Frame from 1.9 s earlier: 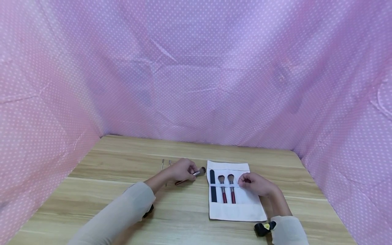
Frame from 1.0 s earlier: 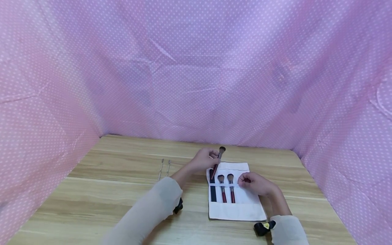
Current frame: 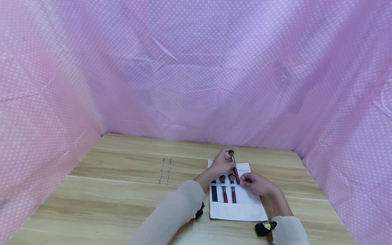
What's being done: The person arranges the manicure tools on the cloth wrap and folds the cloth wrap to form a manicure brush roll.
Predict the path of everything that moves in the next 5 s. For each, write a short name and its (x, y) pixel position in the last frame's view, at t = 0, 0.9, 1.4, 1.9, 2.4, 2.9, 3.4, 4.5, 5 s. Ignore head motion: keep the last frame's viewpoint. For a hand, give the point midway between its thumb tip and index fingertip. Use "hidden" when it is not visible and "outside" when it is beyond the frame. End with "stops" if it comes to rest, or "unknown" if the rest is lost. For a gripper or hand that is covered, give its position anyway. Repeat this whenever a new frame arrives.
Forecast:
red-handled makeup brush: (235, 167) (235, 173) (237, 175) (238, 181) (239, 187) stops
left hand: (233, 158) (235, 163) (235, 169) (235, 173) (236, 176) (237, 178) (238, 179) (239, 179) (228, 167)

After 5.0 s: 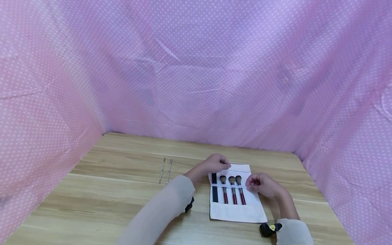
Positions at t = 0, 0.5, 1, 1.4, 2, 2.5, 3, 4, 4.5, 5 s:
thin metal manicure tool: (162, 171) (162, 171) (162, 171) (163, 172) (160, 169) (159, 169) (168, 162) (219, 162) (237, 164) (243, 167)
left hand: (229, 168) (205, 160) (180, 158) (164, 163) (160, 166) (160, 164) (167, 158) (217, 154) (235, 157) (241, 161)

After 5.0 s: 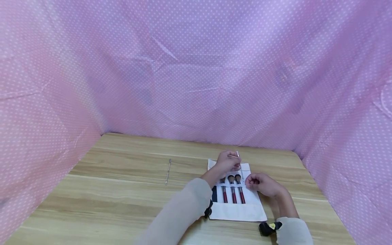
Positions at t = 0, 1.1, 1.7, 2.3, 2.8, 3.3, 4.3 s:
thin metal manicure tool: (241, 166) (241, 173) (242, 178) (245, 186) (246, 192) stops
left hand: (240, 160) (241, 165) (241, 169) (242, 173) (244, 180) (244, 177) (205, 163)

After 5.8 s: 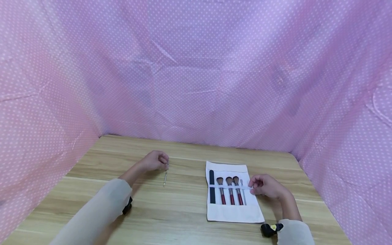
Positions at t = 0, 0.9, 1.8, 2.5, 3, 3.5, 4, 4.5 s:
thin metal manicure tool: (166, 174) (166, 174) (164, 174) (182, 168) (206, 162) (227, 164) (241, 170) (244, 177)
left hand: (166, 165) (169, 167) (173, 166) (186, 156) (206, 150) (225, 151) (237, 157) (241, 161)

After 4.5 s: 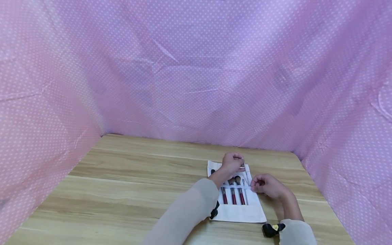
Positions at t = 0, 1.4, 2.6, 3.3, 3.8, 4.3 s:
red-handled makeup brush: (240, 191) (240, 191) (240, 191) (240, 191) (240, 191) (228, 182)
thin metal manicure tool: (245, 192) (245, 192) (245, 192) (245, 192) (245, 192) (232, 182)
thin metal manicure tool: (247, 177) (250, 184) (251, 192) (251, 193) (251, 193) (237, 181)
white cloth wrap: (234, 193) (234, 193) (234, 193) (234, 193) (235, 193) (225, 189)
left hand: (244, 160) (247, 173) (248, 179) (237, 179) (226, 185) (212, 183)
right hand: (252, 191) (254, 190) (253, 190) (252, 190) (253, 187) (245, 185)

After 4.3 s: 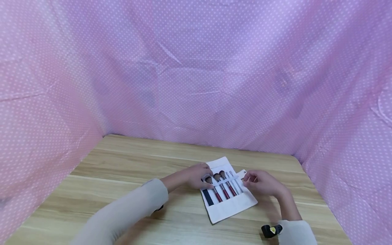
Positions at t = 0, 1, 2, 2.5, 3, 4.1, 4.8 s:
red-handled makeup brush: (228, 183) (217, 179) (217, 181) (215, 180) (216, 181) (216, 181) hidden
thin metal manicure tool: (232, 182) (220, 177) (219, 177) (215, 176) stops
thin metal manicure tool: (236, 182) (223, 175) (220, 174) (215, 172) stops
white cloth wrap: (225, 189) (213, 188) (210, 188) (210, 189) (211, 190) (212, 184) (212, 181)
left hand: (213, 183) (202, 188) (196, 184) (193, 193) (191, 195) (185, 196) (184, 180)
right hand: (244, 185) (215, 199) (214, 203) (222, 204) (224, 206) (233, 203) (234, 185)

